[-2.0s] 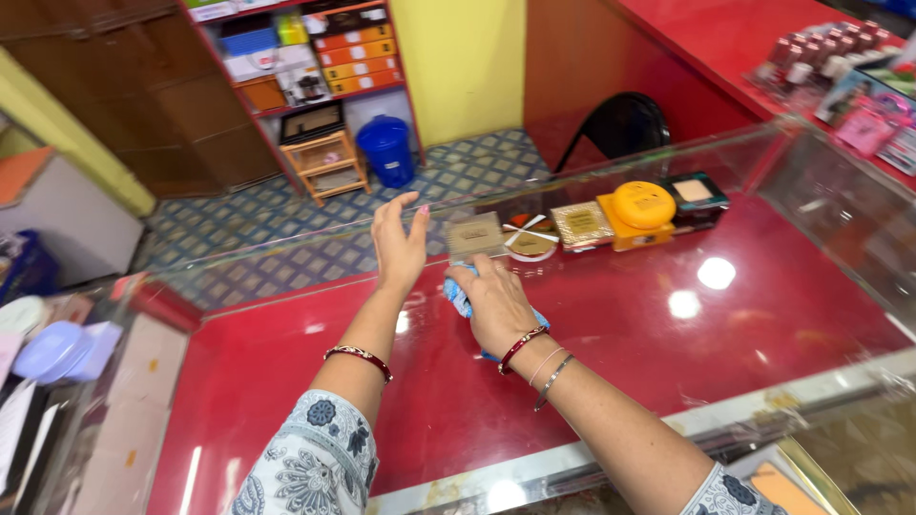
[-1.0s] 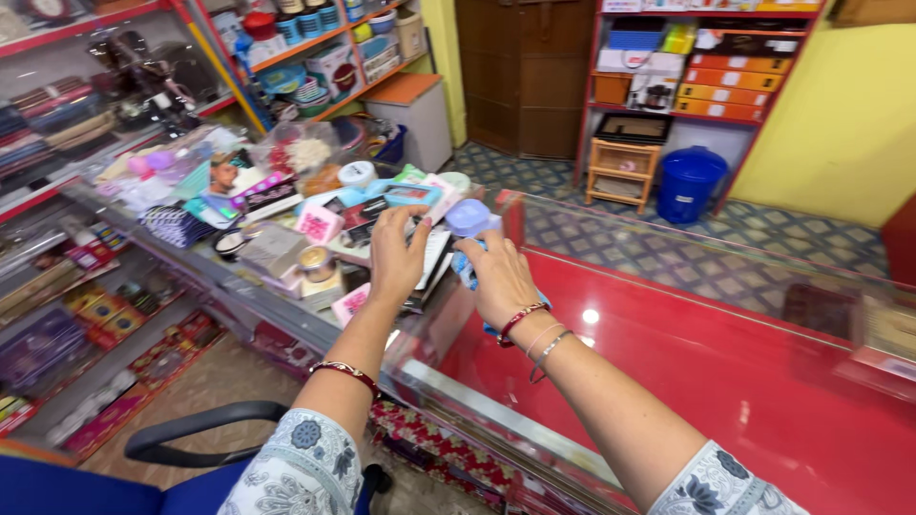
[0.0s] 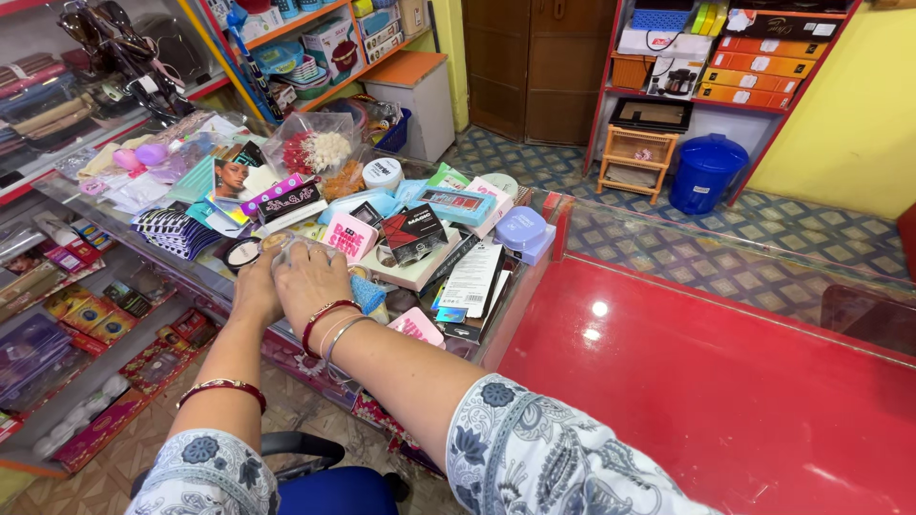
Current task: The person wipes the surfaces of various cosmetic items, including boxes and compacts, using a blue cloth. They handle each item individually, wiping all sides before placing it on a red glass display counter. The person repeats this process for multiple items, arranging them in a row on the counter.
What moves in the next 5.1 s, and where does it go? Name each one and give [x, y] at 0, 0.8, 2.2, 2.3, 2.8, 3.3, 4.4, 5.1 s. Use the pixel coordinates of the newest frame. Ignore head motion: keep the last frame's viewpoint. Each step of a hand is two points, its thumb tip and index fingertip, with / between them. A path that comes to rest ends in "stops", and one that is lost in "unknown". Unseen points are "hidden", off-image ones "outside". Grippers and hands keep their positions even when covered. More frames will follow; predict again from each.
blue cloth: [366, 293] [506, 257] [783, 299] [782, 303] [819, 350] [780, 296] [818, 364] [907, 406]
white patterned cosmetic box: [289, 252] [425, 192] [846, 345] [849, 347] [887, 336] [859, 330] [878, 353] [863, 362]
left hand: [296, 282]/[276, 245] [410, 211]/[369, 169] [815, 363]/[750, 285] [823, 367]/[760, 286] [798, 346]/[758, 279] [822, 374]/[767, 284] [825, 406]/[794, 294] [831, 399]/[785, 297]
right hand: [292, 284]/[285, 270] [429, 226]/[421, 206] [774, 320]/[792, 280] [775, 322]/[797, 279] [813, 369]/[834, 334] [760, 306]/[787, 269] [849, 334]/[820, 345] [820, 329]/[837, 320]

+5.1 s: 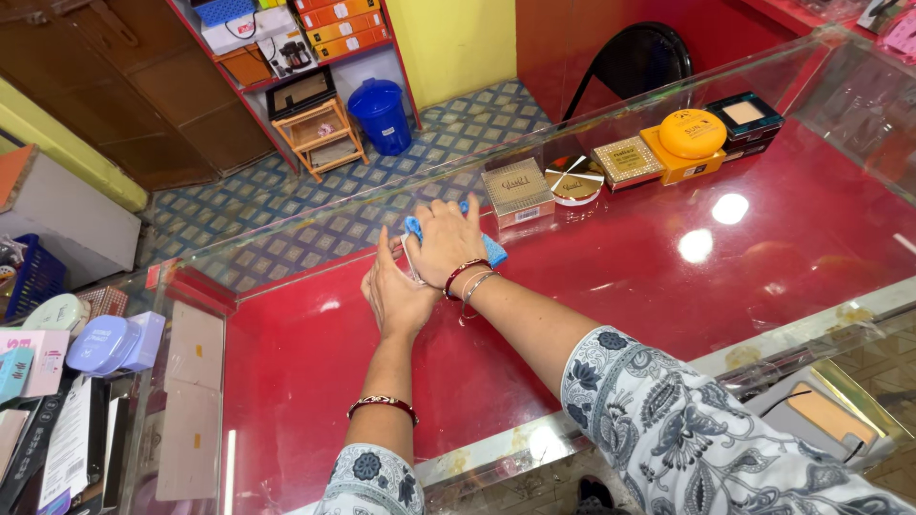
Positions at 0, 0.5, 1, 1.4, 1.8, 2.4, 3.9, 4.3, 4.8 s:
blue cloth: [488, 249] [483, 242] [491, 258] [491, 268] [510, 289] [426, 268] [416, 216] [395, 233] [416, 265]
white patterned cosmetic box: [408, 257] [406, 262] [411, 255] [415, 256] [418, 249] [402, 250] [389, 261] [395, 261] [402, 239]
left hand: [449, 278]/[379, 227] [450, 282]/[378, 228] [440, 284]/[392, 233] [443, 276]/[392, 235] [447, 273]/[386, 232] [412, 272]/[392, 235] [397, 253]/[365, 227] [371, 246]/[367, 225] [383, 259]/[377, 228]
right hand: [409, 236]/[423, 219] [406, 249]/[396, 233] [416, 230]/[431, 208] [433, 238]/[438, 212] [448, 263]/[452, 227] [413, 215]/[415, 181] [396, 265]/[376, 222] [379, 263]/[378, 234] [417, 282]/[402, 260]

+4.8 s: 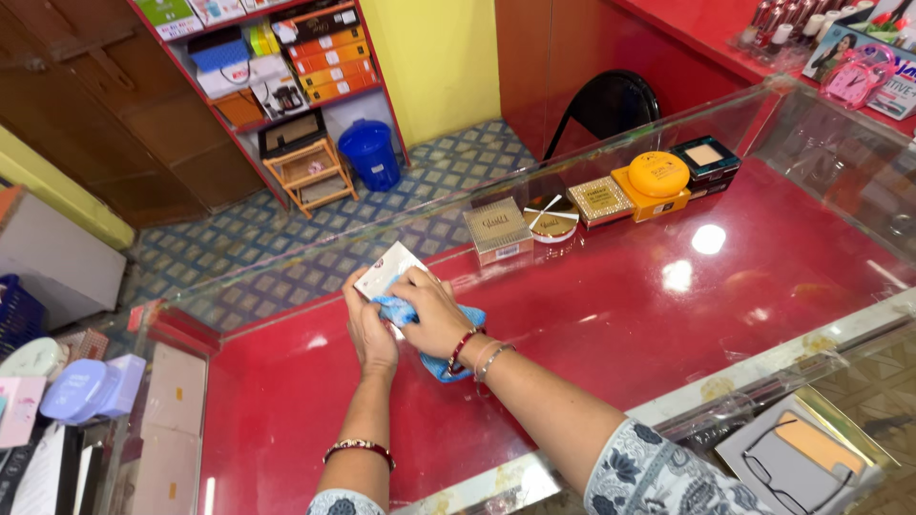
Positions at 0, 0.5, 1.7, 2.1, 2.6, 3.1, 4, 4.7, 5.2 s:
blue cloth: [401, 312] [458, 360] [501, 377] [519, 357] stops
white patterned cosmetic box: [391, 279] [396, 284] [403, 281] [433, 277] [449, 271] [441, 259] [441, 259] [441, 259] [433, 263]
round shiny gold compact: [551, 219] [551, 219] [551, 219] [551, 219] [551, 219] [543, 234] [532, 214] [536, 217] [554, 217]
gold Glam cosmetic box: [498, 230] [498, 230] [498, 230] [498, 230] [498, 230] [498, 230] [527, 238] [548, 242] [562, 244]
left hand: [371, 301]/[365, 269] [375, 287]/[366, 273] [395, 302]/[376, 277] [392, 320]/[410, 279] [445, 268]/[430, 233] [493, 288]/[470, 239] [528, 269]/[489, 224] [463, 269]/[404, 228] [421, 281]/[383, 251]
right hand: [405, 323]/[390, 301] [427, 340]/[407, 324] [471, 330]/[453, 295] [504, 298]/[492, 262] [547, 273]/[544, 239] [534, 273]/[545, 206] [529, 257]/[525, 190] [515, 249]/[506, 188] [459, 290]/[443, 284]

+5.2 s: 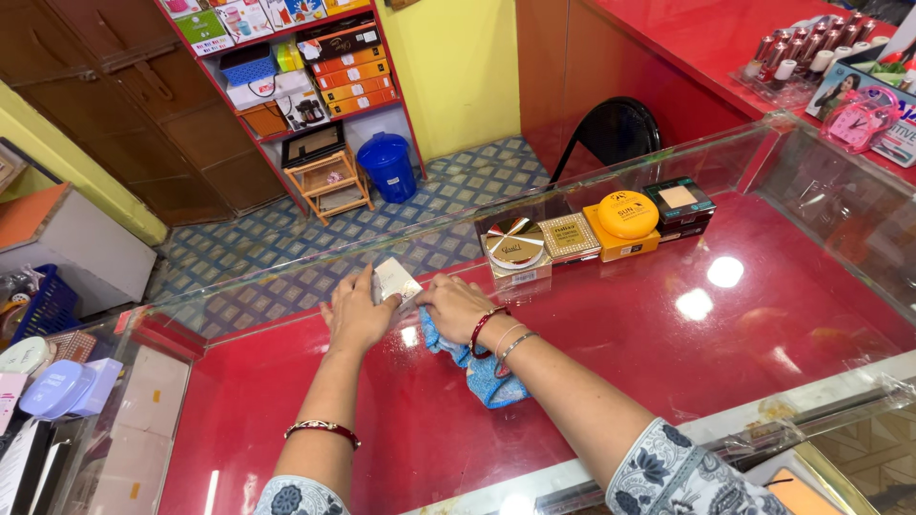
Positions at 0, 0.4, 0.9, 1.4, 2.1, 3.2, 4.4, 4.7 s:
blue cloth: [487, 375] [487, 375] [487, 375] [487, 375] [272, 414] outside outside outside
white patterned cosmetic box: [395, 283] [419, 300] [450, 275] [456, 265] [471, 266] stops
round pale green compact: [24, 358] [24, 358] [24, 358] [24, 358] [24, 358] [24, 358] [24, 358] [5, 330]
left hand: [397, 296]/[364, 264] [431, 314]/[381, 278] [462, 283]/[412, 283] [468, 273]/[414, 261] [343, 300]/[373, 320] [152, 423]/[150, 400] [109, 352]/[68, 310] [125, 366]/[84, 323]
right hand: [429, 308]/[416, 301] [459, 337]/[448, 276] [474, 325]/[484, 290] [479, 322]/[482, 270] [333, 298]/[324, 269] [145, 385]/[149, 372] [116, 318]/[88, 286] [122, 330]/[90, 297]

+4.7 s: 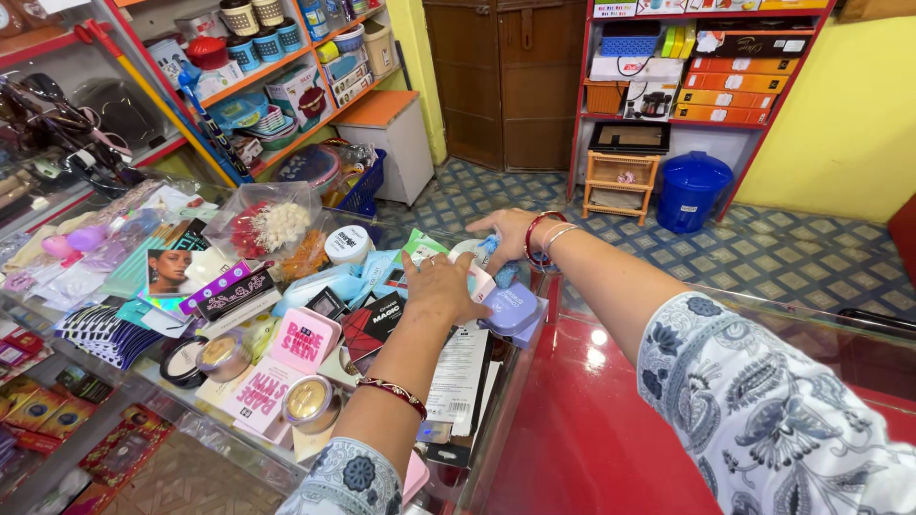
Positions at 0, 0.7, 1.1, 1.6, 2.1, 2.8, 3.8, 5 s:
blue cloth: [490, 248] [496, 252] [524, 253] [747, 388] [908, 452] [836, 443] [873, 444] outside
round pale green compact: [468, 253] [481, 252] [509, 257] [750, 395] [896, 492] outside outside outside
left hand: [489, 320]/[467, 256] [482, 325]/[460, 251] [486, 276]/[464, 228] [689, 365]/[675, 324] [801, 450]/[757, 393] [823, 474]/[790, 445] [843, 479]/[807, 451] [834, 475]/[789, 389]
right hand: [492, 279]/[468, 230] [496, 286]/[480, 230] [521, 285]/[510, 229] [734, 426]/[689, 339] [870, 438]/[858, 405] [829, 479]/[827, 426] [844, 472]/[851, 430] [843, 513]/[811, 446]

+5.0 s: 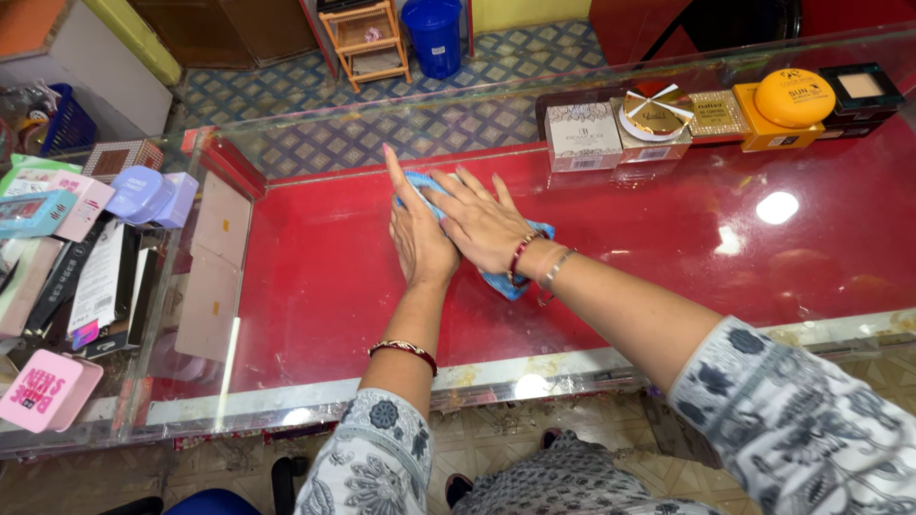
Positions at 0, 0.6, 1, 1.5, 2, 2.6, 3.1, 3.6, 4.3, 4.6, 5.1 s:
blue cloth: [494, 265] [438, 199] [430, 176] [462, 213] [466, 211] [431, 173] [419, 184] [435, 163] [405, 156] [428, 164] [440, 174]
round pale green compact: [428, 203] [428, 206] [428, 209] [434, 200] [436, 198] [414, 192] [419, 188] [424, 185] [407, 189] [412, 182] [419, 196]
left hand: [449, 204]/[380, 151] [448, 198]/[374, 151] [451, 200]/[376, 153] [459, 210]/[411, 150] [455, 216]/[412, 164] [398, 189]/[434, 185] [416, 192]/[414, 181] [414, 180]/[429, 171] [399, 179]/[432, 181] [398, 183]/[419, 166] [393, 184]/[418, 161]
right hand: [448, 224]/[427, 190] [426, 194]/[415, 176] [442, 205]/[438, 172] [437, 179]/[448, 165] [461, 181]/[463, 180] [440, 175]/[441, 155] [425, 199]/[427, 160] [444, 157]/[430, 153] [417, 158]/[411, 142] [430, 166]/[423, 152] [439, 167]/[437, 151]

